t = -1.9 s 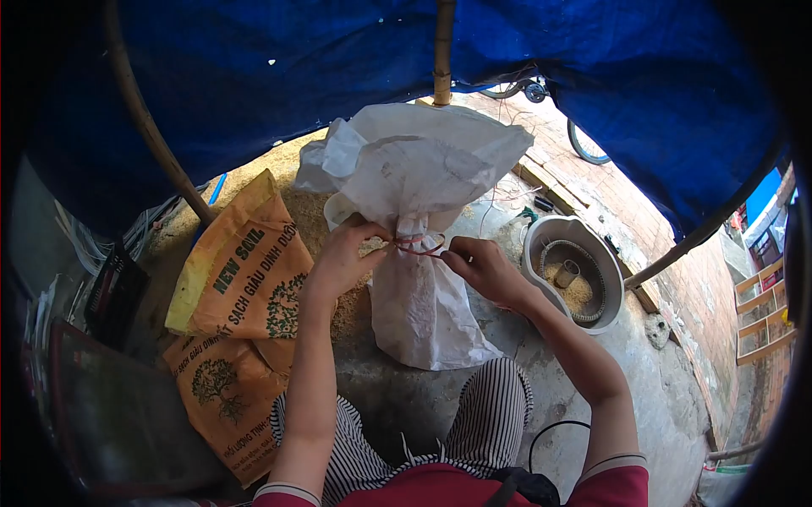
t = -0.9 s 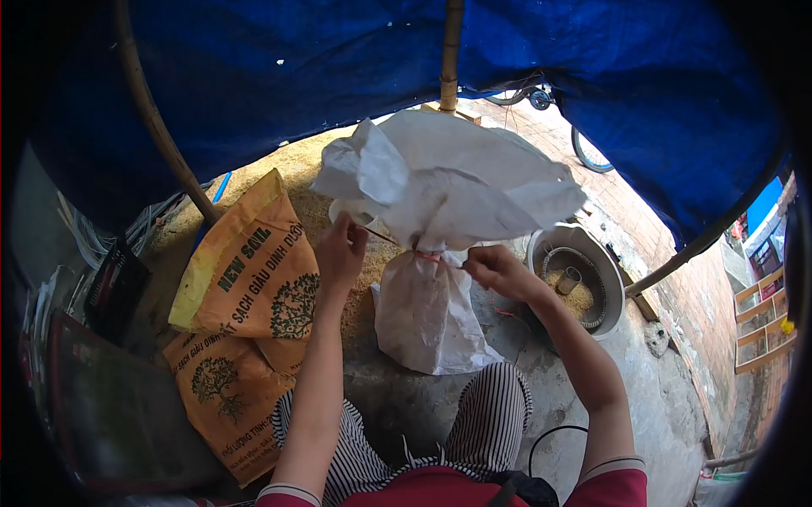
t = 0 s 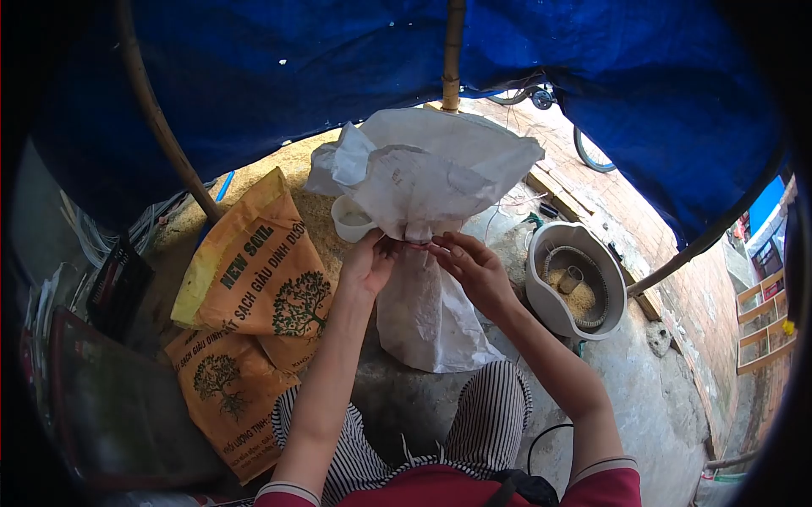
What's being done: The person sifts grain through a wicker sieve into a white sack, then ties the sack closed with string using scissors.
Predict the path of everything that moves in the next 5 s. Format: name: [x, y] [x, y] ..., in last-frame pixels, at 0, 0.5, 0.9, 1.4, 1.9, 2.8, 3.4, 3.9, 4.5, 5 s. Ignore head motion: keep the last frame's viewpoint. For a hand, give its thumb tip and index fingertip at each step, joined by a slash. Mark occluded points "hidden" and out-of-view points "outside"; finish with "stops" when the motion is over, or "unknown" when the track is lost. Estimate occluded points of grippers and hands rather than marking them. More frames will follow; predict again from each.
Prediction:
red string: [417, 245] [420, 248] [419, 248] [394, 215] [409, 224] [426, 248] [403, 235] [408, 236] [407, 236] [406, 230]
left hand: [377, 224]/[389, 220] [374, 226]/[383, 222] [372, 231]/[381, 225] [392, 231]/[393, 230] [389, 239]/[391, 221] [404, 233]/[399, 236] [394, 223]/[398, 223] [369, 220]/[379, 228] [351, 224]/[353, 229] [351, 210]/[361, 216]
right hand: [461, 243]/[448, 242] [439, 255]/[437, 252] [441, 258]/[434, 254] [408, 226]/[399, 221] [428, 214]/[408, 221] [419, 239]/[423, 226] [413, 244]/[417, 230] [443, 253]/[450, 253] [472, 239]/[472, 250] [450, 242]/[455, 223]

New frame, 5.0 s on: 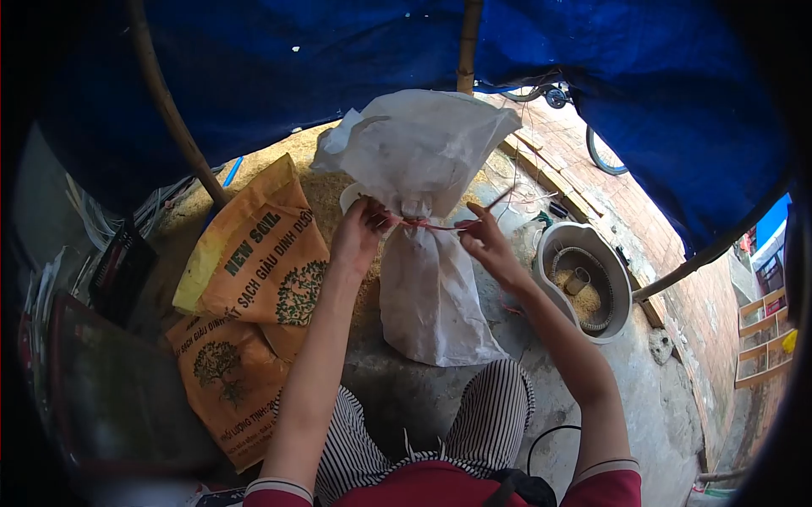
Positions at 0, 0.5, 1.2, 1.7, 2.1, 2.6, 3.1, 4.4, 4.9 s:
white woven sack: [420, 232] [452, 224] [471, 202] [442, 251] [449, 256] [496, 254] [430, 251] hidden hidden
red string: [417, 223] [460, 223] [483, 173] [450, 240] [454, 238] [506, 255] [478, 304] hidden hidden
left hand: [362, 200]/[371, 206] [437, 260]/[426, 222] [464, 261]/[444, 241] [440, 316]/[428, 305] [443, 306]/[434, 300] [485, 309]/[469, 292] [492, 319]/[473, 305] unknown
right hand: [462, 238]/[468, 218] [453, 240]/[458, 224] [484, 205]/[472, 185] [449, 263]/[443, 252] [454, 256]/[450, 246] [504, 266]/[500, 255] [478, 302]/[471, 292] unknown

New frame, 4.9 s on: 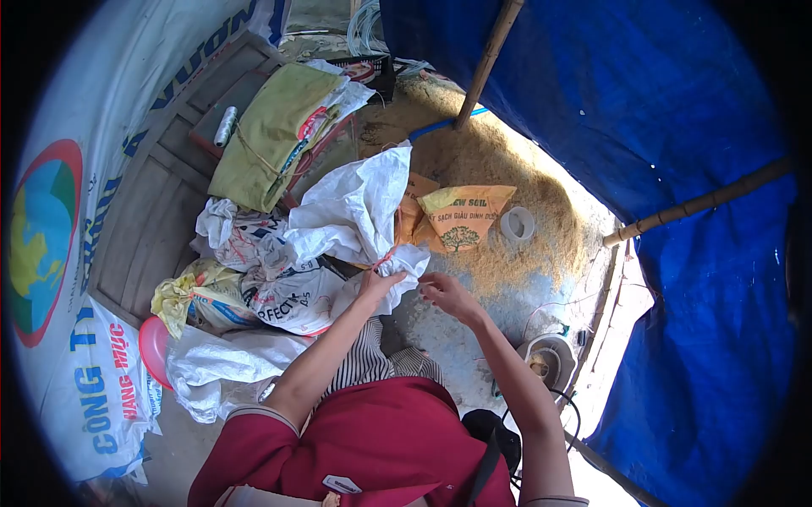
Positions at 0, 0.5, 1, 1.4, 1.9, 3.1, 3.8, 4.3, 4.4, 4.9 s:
white woven sack: [368, 241] [357, 209] [358, 210] [320, 221] [320, 216] [365, 302] [305, 355] [317, 355] [306, 353] [306, 353]
red string: [378, 264] [366, 230] hidden hidden hidden hidden [294, 360] [297, 341] [298, 360] [298, 360]
left hand: [408, 274]/[394, 258] [371, 232]/[358, 226] [327, 212]/[321, 221] [326, 226]/[312, 222] [320, 211]/[311, 212] [376, 377]/[381, 371] [296, 412]/[283, 409] [306, 388]/[301, 380] [319, 383]/[315, 374] [390, 376]/[389, 366]
right hand: [427, 289]/[421, 281] [411, 272]/[406, 264] [396, 254]/[392, 248] [394, 251]/[390, 245] [390, 255]/[387, 251] [388, 367]/[379, 363] [340, 437]/[334, 421] [360, 429]/[356, 415] [365, 429]/[362, 414] [411, 407]/[409, 393]

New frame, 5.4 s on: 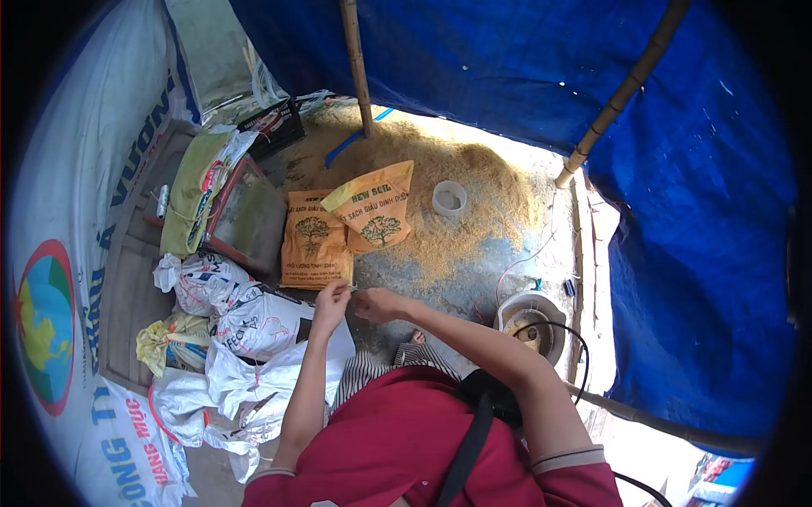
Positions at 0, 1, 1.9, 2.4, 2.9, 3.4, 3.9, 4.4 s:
orange New Soil bag with open yellow top: [376, 209] [379, 204] [386, 232] [387, 225] [374, 215] [347, 252] [342, 259] [319, 263]
left hand: [346, 292]/[346, 284] [358, 178]/[357, 175] [373, 192]/[369, 196] [377, 193]/[373, 199] [365, 191]/[360, 195] [339, 225]/[334, 230] [321, 229]/[321, 235] [289, 236]/[292, 238]
right hand: [356, 315]/[357, 307] [391, 181]/[390, 186] [400, 166]/[397, 171] [401, 179]/[398, 183] [405, 200]/[402, 205] [383, 227]/[381, 232] [371, 240]/[353, 227] [353, 266]/[329, 245]

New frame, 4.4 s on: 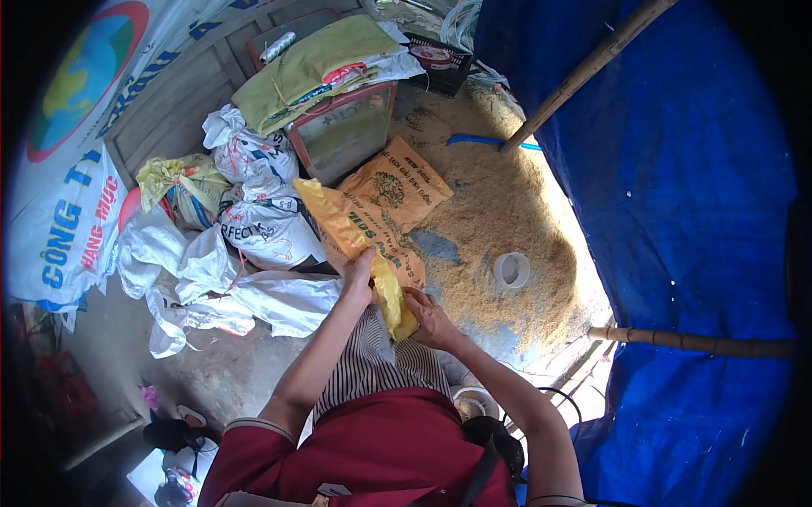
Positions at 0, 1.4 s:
orange New Soil bag with open yellow top: [370, 247] [380, 203]
left hand: [374, 247]/[373, 244] [340, 234]/[355, 242]
right hand: [406, 330]/[403, 293] [445, 219]/[474, 241]

